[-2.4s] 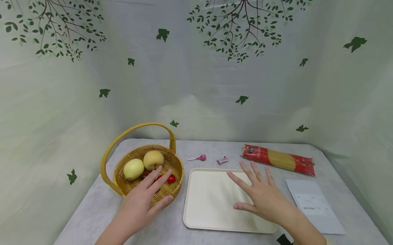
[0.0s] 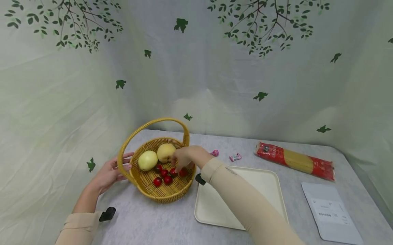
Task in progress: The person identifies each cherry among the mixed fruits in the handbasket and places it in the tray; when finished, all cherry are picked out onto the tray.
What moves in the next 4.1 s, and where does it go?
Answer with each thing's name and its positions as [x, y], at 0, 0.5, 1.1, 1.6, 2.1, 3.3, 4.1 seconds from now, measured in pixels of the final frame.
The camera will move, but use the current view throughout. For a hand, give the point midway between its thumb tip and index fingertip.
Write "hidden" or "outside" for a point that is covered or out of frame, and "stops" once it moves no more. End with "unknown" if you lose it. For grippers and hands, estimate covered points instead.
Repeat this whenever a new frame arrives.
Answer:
red cherry: [183, 173] [182, 173] [180, 175] [182, 168] [184, 160] [214, 164] [213, 178]
right hand: [169, 169] [172, 173] [172, 175] [172, 172] [179, 162] [206, 167] [203, 179]

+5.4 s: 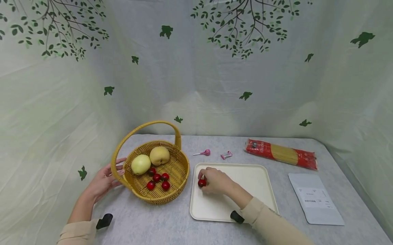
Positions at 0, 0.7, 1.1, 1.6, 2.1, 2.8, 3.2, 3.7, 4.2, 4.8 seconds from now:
right hand: [196, 184] [193, 182] [192, 179] [175, 166] [157, 170] [156, 174] [154, 176] [156, 177] [160, 171] [163, 167]

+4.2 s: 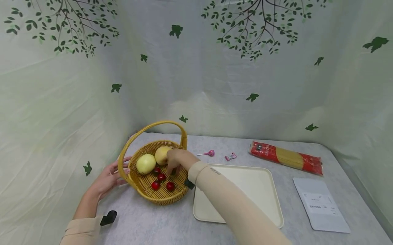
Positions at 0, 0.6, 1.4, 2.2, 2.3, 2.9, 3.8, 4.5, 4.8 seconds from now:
red cherry: hidden hidden [210, 169] [214, 180] stops
right hand: [164, 170] [168, 166] [202, 171] [206, 182] [206, 182] [207, 183] [205, 176] [165, 170] [158, 177]

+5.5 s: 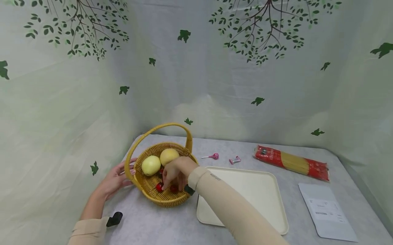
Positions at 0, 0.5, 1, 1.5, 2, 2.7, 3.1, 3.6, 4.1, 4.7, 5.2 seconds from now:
red cherry: [174, 189] [173, 187] hidden hidden hidden [191, 165] [203, 163] [221, 168] [230, 179] [231, 184] [231, 186]
right hand: [158, 187] [160, 189] [164, 186] [167, 181] [172, 176] [183, 168] [195, 166] [213, 169] [223, 180] [224, 186] [223, 187]

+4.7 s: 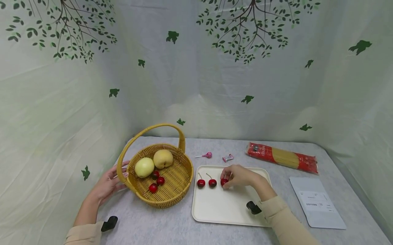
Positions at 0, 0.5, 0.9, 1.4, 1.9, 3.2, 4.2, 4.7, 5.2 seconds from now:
right hand: [217, 184] [217, 185] [217, 184] [210, 170] [185, 163] [150, 179] [151, 184] [155, 183] [158, 177]

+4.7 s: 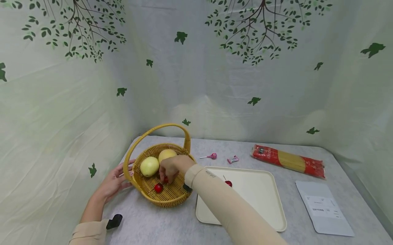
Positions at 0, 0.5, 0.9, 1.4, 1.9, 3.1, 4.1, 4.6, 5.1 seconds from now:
red cherry: [166, 180] [167, 176] [174, 170] [187, 165] [201, 161] [234, 168] [239, 182] stops
right hand: [161, 182] [164, 177] [171, 171] [179, 166] [195, 164] [226, 171] [230, 185] stops

